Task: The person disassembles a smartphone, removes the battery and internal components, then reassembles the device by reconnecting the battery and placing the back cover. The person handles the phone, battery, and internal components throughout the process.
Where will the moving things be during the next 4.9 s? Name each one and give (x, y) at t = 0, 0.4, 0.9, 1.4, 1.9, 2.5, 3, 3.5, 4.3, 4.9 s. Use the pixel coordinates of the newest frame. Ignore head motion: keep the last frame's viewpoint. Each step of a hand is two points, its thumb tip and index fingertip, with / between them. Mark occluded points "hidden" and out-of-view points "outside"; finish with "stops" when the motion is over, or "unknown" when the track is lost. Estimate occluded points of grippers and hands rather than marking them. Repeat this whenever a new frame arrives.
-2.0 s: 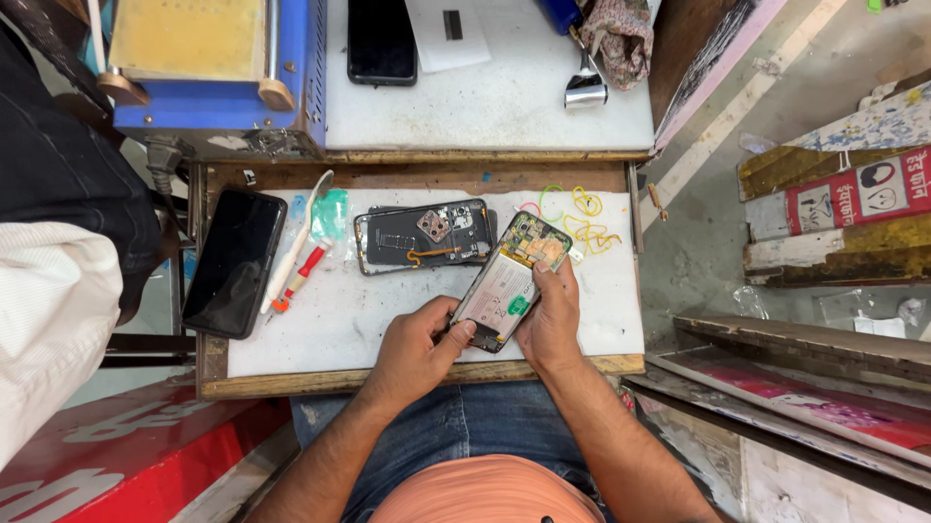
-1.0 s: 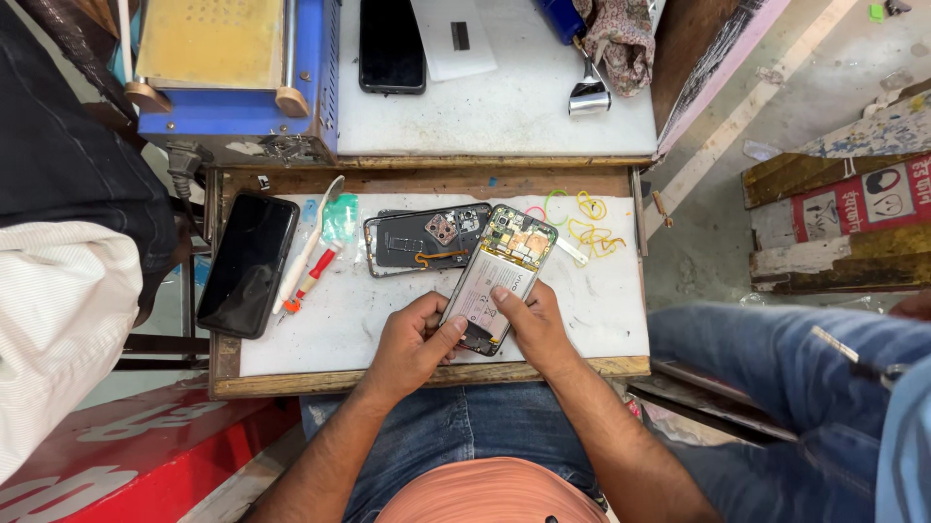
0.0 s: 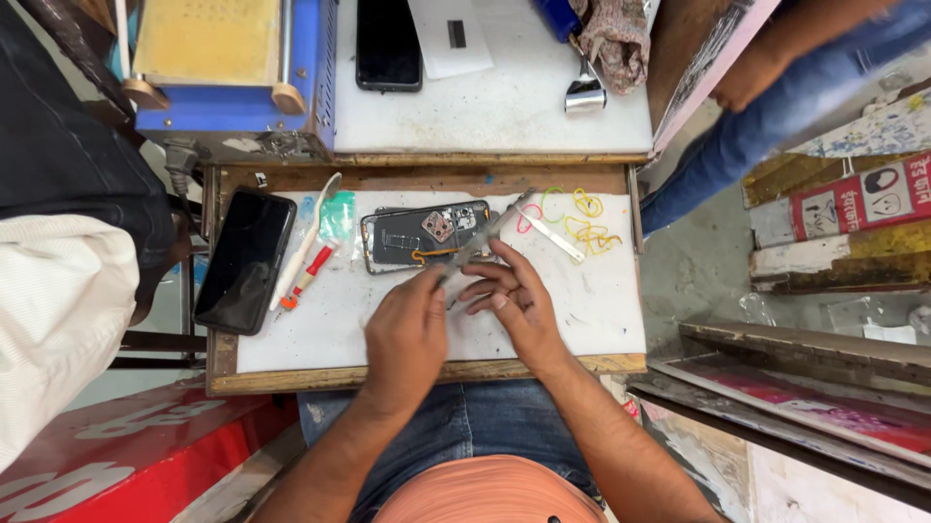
smartphone chassis with circuit board: (483, 240) (479, 268) (487, 282) (490, 289) (482, 291) (479, 291) (484, 308) (481, 283) (465, 274) (465, 268)
black display panel with yellow backing: hidden (479, 268) (487, 282) (490, 289) (482, 294) (479, 291) (484, 308) (481, 283) (465, 274) (465, 268)
left hand: (440, 295)/(437, 266) (451, 313)/(458, 293) (456, 317)/(464, 295) (462, 325)/(469, 301) (459, 325)/(467, 301) (461, 326)/(467, 298) (464, 331)/(469, 303) (460, 326)/(472, 299) (446, 315)/(456, 283) (441, 311)/(451, 283)
right hand: (493, 298)/(494, 251) (494, 286)/(488, 276) (505, 252)/(514, 223) (506, 243)/(512, 220) (477, 270)/(499, 224) (469, 292)/(508, 227) (501, 223)/(500, 200) (489, 158)/(480, 125) (475, 180)/(464, 134) (471, 285)/(512, 203)

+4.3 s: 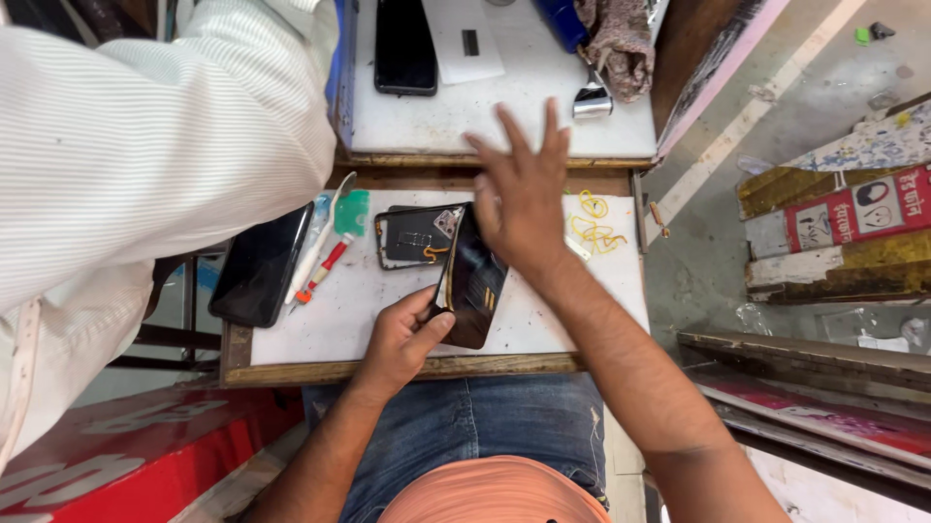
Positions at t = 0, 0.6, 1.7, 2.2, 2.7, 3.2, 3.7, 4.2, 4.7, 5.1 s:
smartphone chassis with circuit board: (471, 276) (471, 271) (480, 288) (475, 287) (478, 290) (510, 286) (506, 295) (506, 289) (507, 274) (490, 265)
left hand: (452, 316)/(462, 285) (447, 313)/(456, 285) (446, 321)/(460, 296) (444, 317)/(459, 295) (451, 314)/(458, 290) (494, 347)/(481, 302) (455, 300)/(449, 268) (394, 306)/(390, 284) (501, 328)/(493, 277) (463, 308)/(478, 273)
right hand: (483, 184)/(473, 139) (477, 286)/(518, 206) (510, 269)/(518, 231) (467, 316)/(506, 224) (519, 238)/(540, 199) (511, 294)/(506, 257) (508, 301)/(502, 267) (517, 284)/(504, 258) (535, 279)/(507, 248) (493, 292)/(505, 242)

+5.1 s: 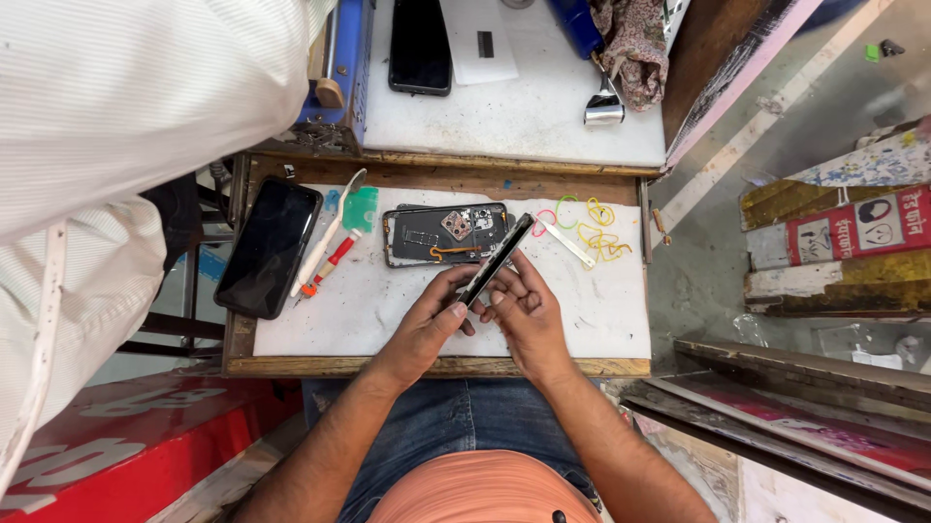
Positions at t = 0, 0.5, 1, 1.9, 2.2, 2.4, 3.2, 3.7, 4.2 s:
smartphone chassis with circuit board: (493, 266) (479, 289) (483, 285) (486, 318) (486, 313) (487, 306) (474, 308) stops
black display panel with yellow backing: hidden (480, 289) (482, 285) (484, 326) (484, 319) (485, 311) hidden hidden hidden
left hand: (465, 308)/(481, 273) (427, 296)/(475, 285) (447, 312)/(435, 280) (444, 325)/(442, 314) (453, 325)/(447, 301) (452, 318)/(444, 303) (437, 323)/(434, 300) (435, 244)/(436, 223) (430, 279)/(424, 243)
right hand: (495, 292)/(509, 243) (504, 287)/(500, 284) (506, 292)/(503, 277) (512, 314)/(508, 299) (534, 295)/(527, 284) (532, 293)/(530, 279) (520, 334)/(517, 320) (546, 309)/(541, 297) (545, 310)/(539, 298)

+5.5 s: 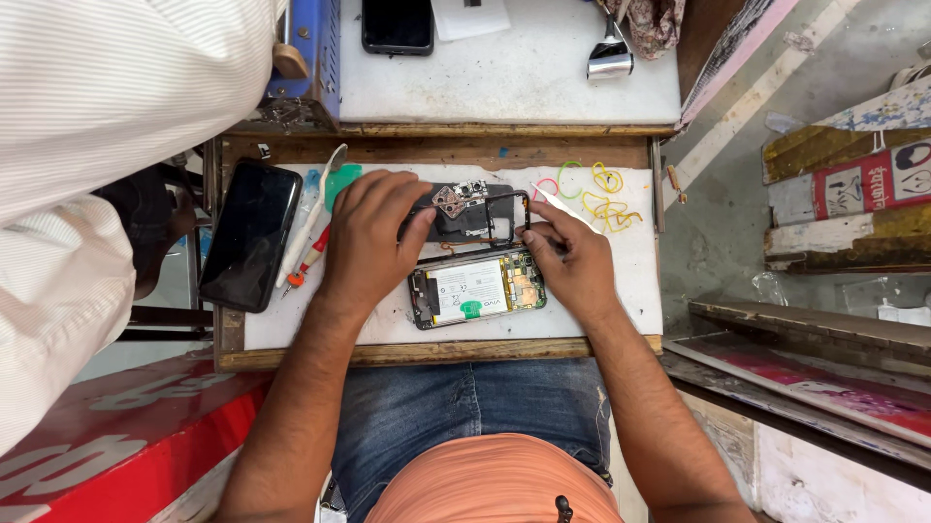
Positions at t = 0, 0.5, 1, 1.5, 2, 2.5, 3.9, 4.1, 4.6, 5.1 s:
black phone rim frame with orange flex cable: (460, 227) (457, 243) (452, 241) (453, 243) (455, 242) (451, 243) (451, 226) stops
black motherboard cover with graphite sheet: (465, 205) (470, 199) (462, 191) (404, 174) (405, 199) (368, 192) (343, 284) stops
small square camera lens cover: (449, 202) (442, 212) (433, 222) stops
left hand: (437, 217)/(429, 190) (471, 221)/(468, 167) (470, 189)/(475, 165) (400, 160)/(397, 131) (397, 206)/(399, 187) (356, 189)/(349, 162) (458, 318)/(449, 291) (461, 316)/(452, 284) (462, 318)/(456, 280) (469, 273)/(465, 247)
right hand: (530, 237)/(534, 206) (523, 243)/(524, 224) (521, 241)/(523, 223) (522, 241)/(524, 224) (526, 238)/(526, 223) (522, 240)/(524, 225) (513, 240)/(515, 207) (513, 241)/(514, 209) (516, 240)/(517, 216) (519, 245)/(517, 223)

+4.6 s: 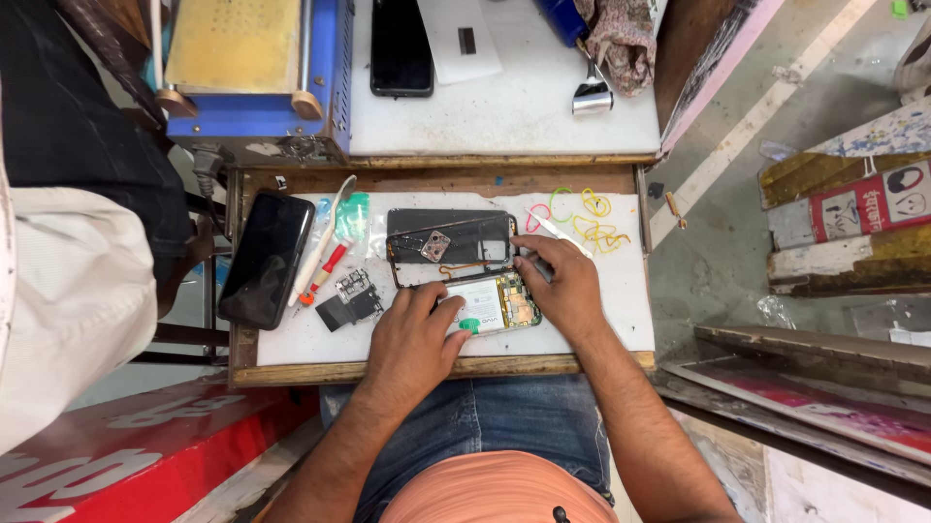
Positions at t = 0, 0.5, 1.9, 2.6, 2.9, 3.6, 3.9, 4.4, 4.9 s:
white phone battery: (473, 307) (473, 307) (467, 308) (470, 305) (469, 306) (413, 291) (354, 285) (339, 296) (339, 296)
left hand: (465, 339)/(459, 302) (471, 295)/(467, 270) (426, 314)/(424, 300) (480, 342)/(476, 331) (473, 334)/(463, 321) (376, 277)/(389, 277) (359, 285)/(350, 283) (450, 311)/(449, 294) (498, 312)/(500, 297)
right hand: (516, 264)/(516, 240) (519, 268)/(516, 247) (529, 262)/(532, 231) (528, 325)/(528, 309) (529, 324)/(529, 307) (526, 321)/(526, 304) (516, 328)/(522, 286) (513, 345)/(533, 301) (509, 346)/(529, 301)

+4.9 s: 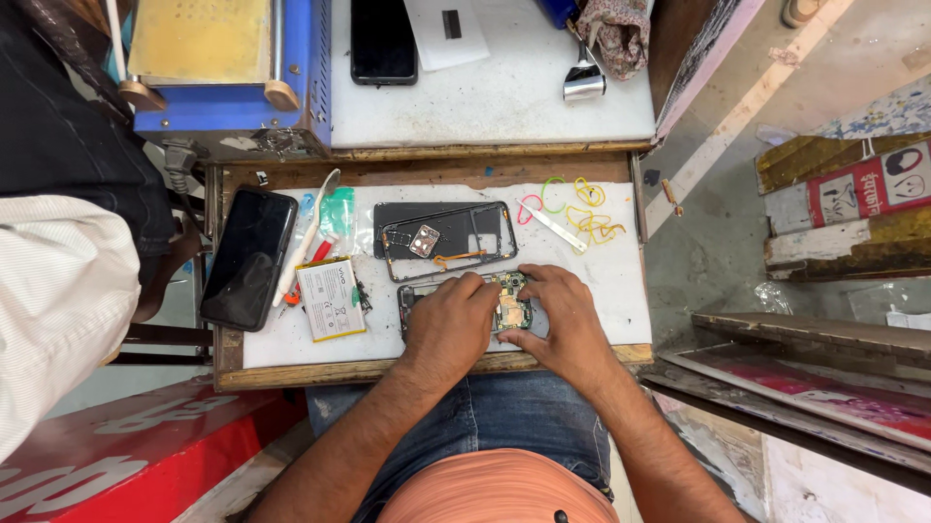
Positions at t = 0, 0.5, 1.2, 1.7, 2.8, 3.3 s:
smartphone chassis with circuit board: (468, 307) (470, 307) (472, 316) (468, 306) (382, 297) (404, 300)
left hand: (493, 306)/(494, 291) (497, 295)/(491, 290) (468, 350)/(484, 285) (478, 352)/(461, 261) (398, 361)/(350, 255) (424, 350)/(374, 257)
right hand: (504, 340)/(524, 293) (504, 341)/(524, 297) (536, 318)/(555, 294) (516, 321)/(505, 278) (498, 309)/(493, 285) (500, 340)/(492, 298)

